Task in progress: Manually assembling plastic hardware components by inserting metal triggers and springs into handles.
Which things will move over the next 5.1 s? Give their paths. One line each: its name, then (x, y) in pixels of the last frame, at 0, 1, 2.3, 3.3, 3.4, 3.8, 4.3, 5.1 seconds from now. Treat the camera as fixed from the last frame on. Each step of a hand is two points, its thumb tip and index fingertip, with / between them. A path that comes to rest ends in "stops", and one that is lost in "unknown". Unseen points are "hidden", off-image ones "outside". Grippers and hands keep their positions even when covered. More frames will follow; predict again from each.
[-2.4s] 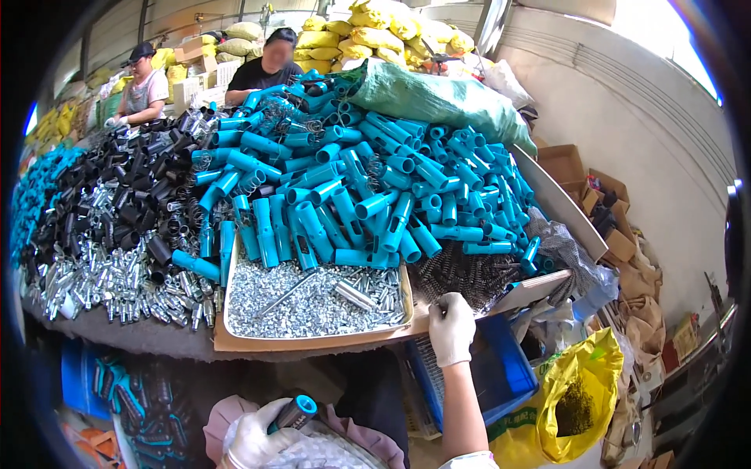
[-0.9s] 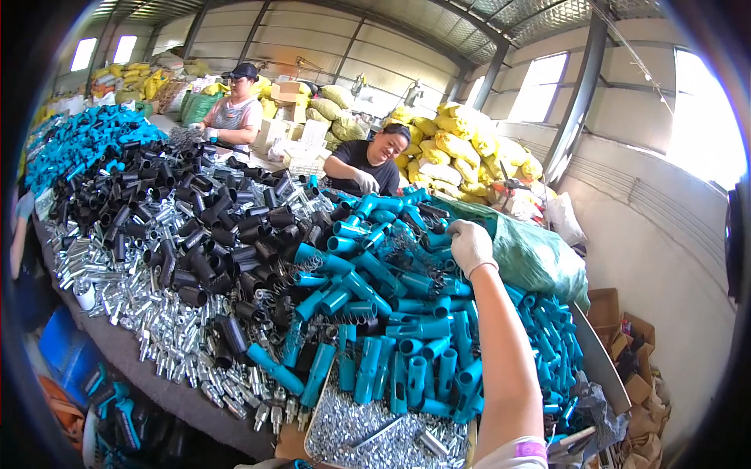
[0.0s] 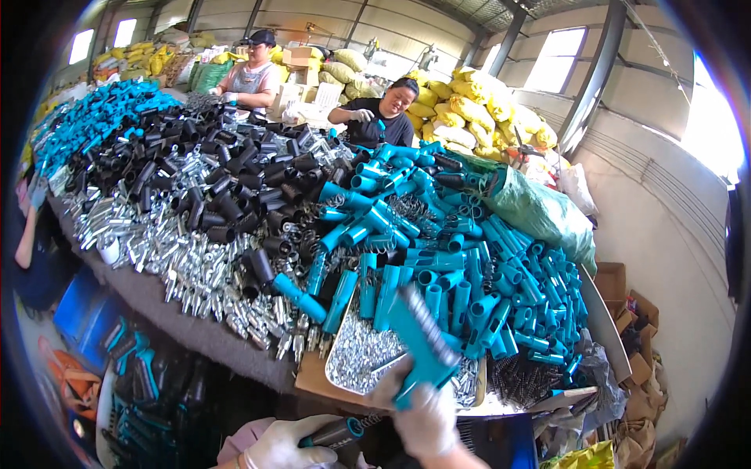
black and teal barrel with metal tube: (337, 434) (316, 466) (320, 466) outside outside outside (295, 463) (322, 447)
teal pistol handle with black grip: (425, 346) (375, 435) (361, 464) (395, 454) (392, 449) outside (331, 459) outside
left hand: (340, 454)/(337, 413) outside/(326, 452) outside/(317, 458) outside/(302, 465) (293, 468)/(294, 456) outside/(290, 459) (290, 466)/(290, 454) (237, 337)/(240, 333)
right hand: (431, 378)/(405, 360) outside/(410, 408) outside/(337, 464) (392, 464)/(377, 441) (387, 467)/(373, 444) outside/(355, 459) outside outside/(310, 444)

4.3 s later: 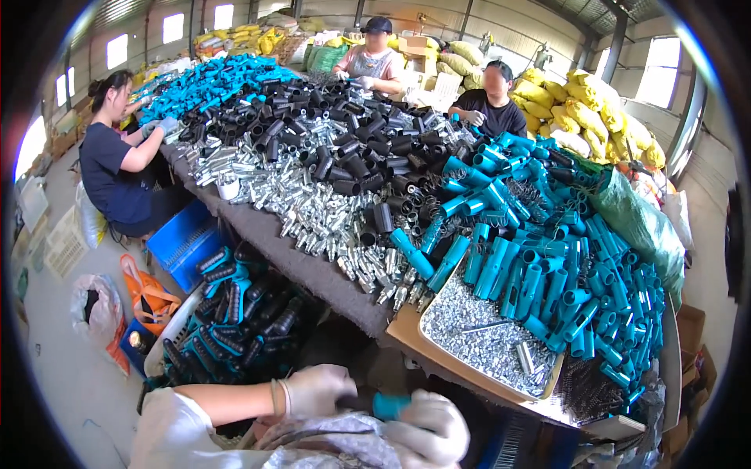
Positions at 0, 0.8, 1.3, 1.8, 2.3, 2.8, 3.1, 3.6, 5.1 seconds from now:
black and teal barrel with metal tube: (358, 402) (391, 394) (380, 389) (384, 408) (408, 418) (405, 419) (396, 416) (398, 415) (394, 410)
teal pistol handle with black grip: (394, 408) (398, 446) (428, 442) (407, 457) (419, 459) (414, 460) (411, 462) (414, 463) (475, 440)
silver metal nozzle fitting: hidden (357, 268) (369, 357) (378, 381) (402, 382) (400, 385) (388, 383) (387, 384) (367, 390)
left hand: (349, 408)/(354, 398) (345, 280)/(349, 277) (371, 342)/(374, 348) (374, 372)/(387, 375) (314, 397)/(300, 386) unknown
right hand: (391, 443)/(396, 423) (386, 416)/(380, 390) (372, 406)/(386, 378) (389, 417)/(368, 413) (418, 423)/(376, 419) (416, 425)/(379, 417) (409, 425)/(372, 417) (410, 426)/(372, 417) (394, 424)/(400, 406)

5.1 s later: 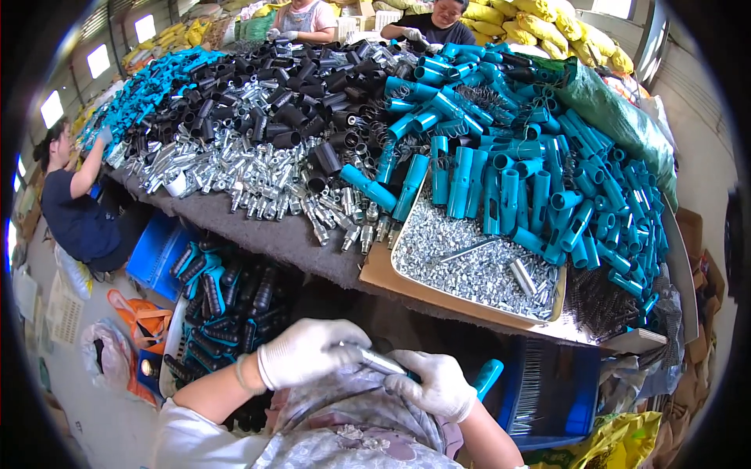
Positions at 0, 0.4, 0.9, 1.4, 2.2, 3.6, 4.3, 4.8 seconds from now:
black and teal barrel with metal tube: (387, 365) (392, 368) (386, 371) (428, 369) hidden hidden (166, 309) hidden
teal pistol handle with black grip: (483, 380) (480, 379) (481, 376) (339, 383) hidden hidden (122, 305) (201, 347)
silver metal nozzle fitting: (351, 351) (363, 357) (352, 359) (505, 344) hidden hidden hidden hidden
left hand: (358, 359)/(361, 344) (353, 373)/(367, 361) (357, 374)/(362, 363) (350, 399)/(368, 360) (381, 376)/(376, 366) (394, 363)/(391, 357) (125, 334)/(115, 300) (220, 344)/(202, 336)
right hand: (390, 380)/(393, 358) (387, 382)/(390, 358) (385, 385)/(389, 357) (510, 343)/(489, 343) (391, 265)/(388, 261) (386, 330)/(388, 323) (410, 361)/(410, 356) (410, 357)/(405, 355)

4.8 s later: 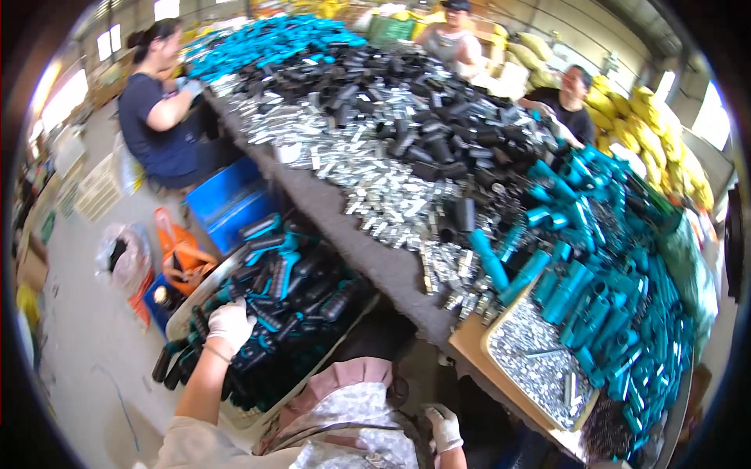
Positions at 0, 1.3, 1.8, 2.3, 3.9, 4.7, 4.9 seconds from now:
teal slotted plastic tube: (489, 260) (489, 260) (489, 260) (489, 260) (489, 260) (489, 260) (472, 285)
left hand: (265, 320)/(250, 304) (406, 190)/(408, 179) (407, 214)/(417, 194) (436, 156)/(425, 129) (528, 159)/(523, 157) (507, 195)/(508, 187) (511, 208)/(504, 202)
right hand: (434, 412)/(429, 408) (455, 246)/(465, 222) (468, 235)/(463, 225) (556, 162)/(554, 151) (546, 221)/(544, 208) (514, 231)/(512, 220) (397, 322)/(396, 274)

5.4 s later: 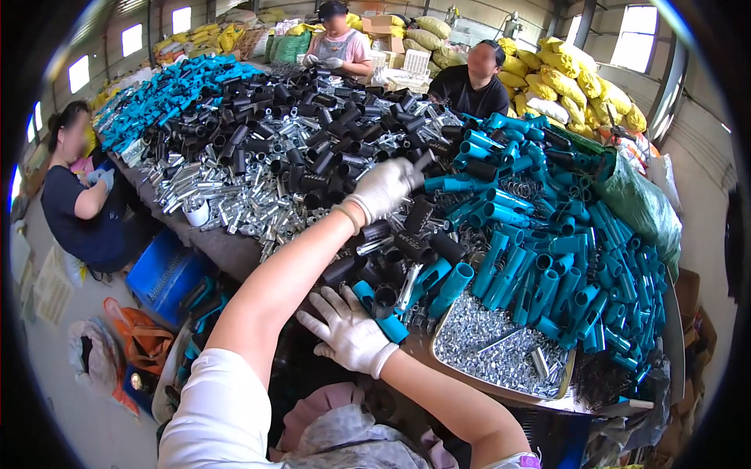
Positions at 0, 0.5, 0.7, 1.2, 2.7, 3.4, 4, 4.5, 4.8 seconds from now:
metal plunger with stem: hidden (354, 282) (396, 206) (374, 318) (327, 368) (323, 385) (329, 396) (406, 294) (423, 269)
slotted metal cylinder: hidden hidden hidden hidden hidden (450, 441) (450, 438) (433, 419) (417, 411)
black plastic sleeve: (422, 162) (360, 267) (403, 191) hidden hidden hidden hidden hidden hidden
teal slotted plastic tube: (381, 312) (399, 299) stops
left hand: (421, 179)/(416, 182) (361, 289)/(344, 256) (393, 217)/(381, 187) (377, 323)/(376, 287) (347, 371)/(347, 347) (335, 390)/(339, 371) (348, 400)/(353, 382) (409, 297)/(405, 287) (407, 263)/(404, 261)
right hand: (324, 349)/(306, 309) (330, 319)/(327, 293) (381, 283)/(378, 249) (433, 287)/(433, 268) (488, 426)/(472, 417) (437, 441)/(433, 437) (436, 438)/(432, 435) (415, 419)/(408, 417) (405, 410)/(396, 407)

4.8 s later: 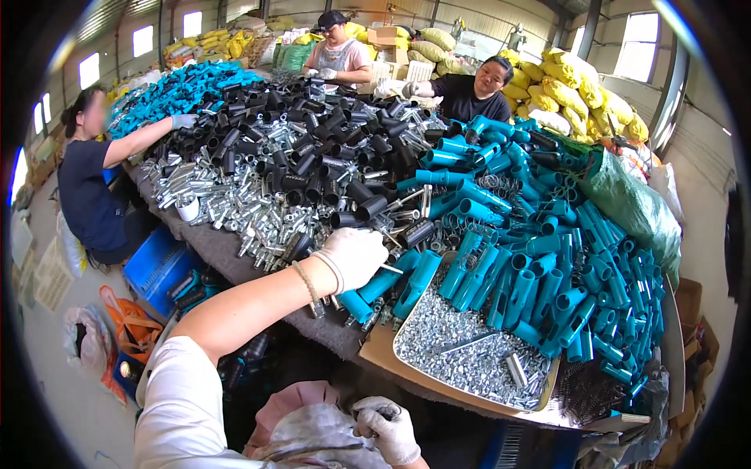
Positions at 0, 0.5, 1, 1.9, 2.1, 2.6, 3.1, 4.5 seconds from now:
metal plunger with stem: (386, 267) (343, 407) (357, 417) (385, 450) (376, 449) (377, 444) (379, 438) (328, 446)
slotted metal cylinder: (378, 413) (373, 424) (378, 439) (397, 457) (397, 455) (400, 448) (403, 433) (360, 447)
thin metal pin: hidden hidden hidden hidden hidden hidden (490, 450) (412, 451)
left hand: (370, 261)/(367, 258) (354, 406)/(356, 397) (371, 432)/(382, 423) outside/(389, 461) (376, 461)/(384, 448) (384, 453)/(392, 441) (382, 452)/(391, 431) (334, 457)/(340, 440)
right hand: (365, 410)/(357, 407) (375, 424)/(361, 408) (398, 449)/(361, 430) (403, 451)/(391, 436) (494, 435)/(494, 434) (502, 421)/(506, 413) (510, 451)/(513, 447) (429, 456)/(429, 451)

